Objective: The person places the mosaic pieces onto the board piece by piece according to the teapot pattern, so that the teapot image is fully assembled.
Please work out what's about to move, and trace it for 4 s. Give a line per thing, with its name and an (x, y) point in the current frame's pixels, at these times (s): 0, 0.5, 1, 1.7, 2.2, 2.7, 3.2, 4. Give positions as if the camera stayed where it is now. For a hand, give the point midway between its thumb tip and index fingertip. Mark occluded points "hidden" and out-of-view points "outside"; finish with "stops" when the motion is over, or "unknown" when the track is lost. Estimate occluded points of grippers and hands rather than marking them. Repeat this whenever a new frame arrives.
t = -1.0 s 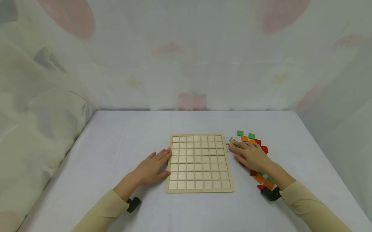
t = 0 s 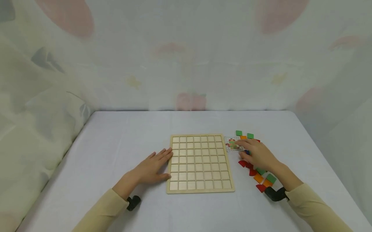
right hand: (235, 150) (246, 151) stops

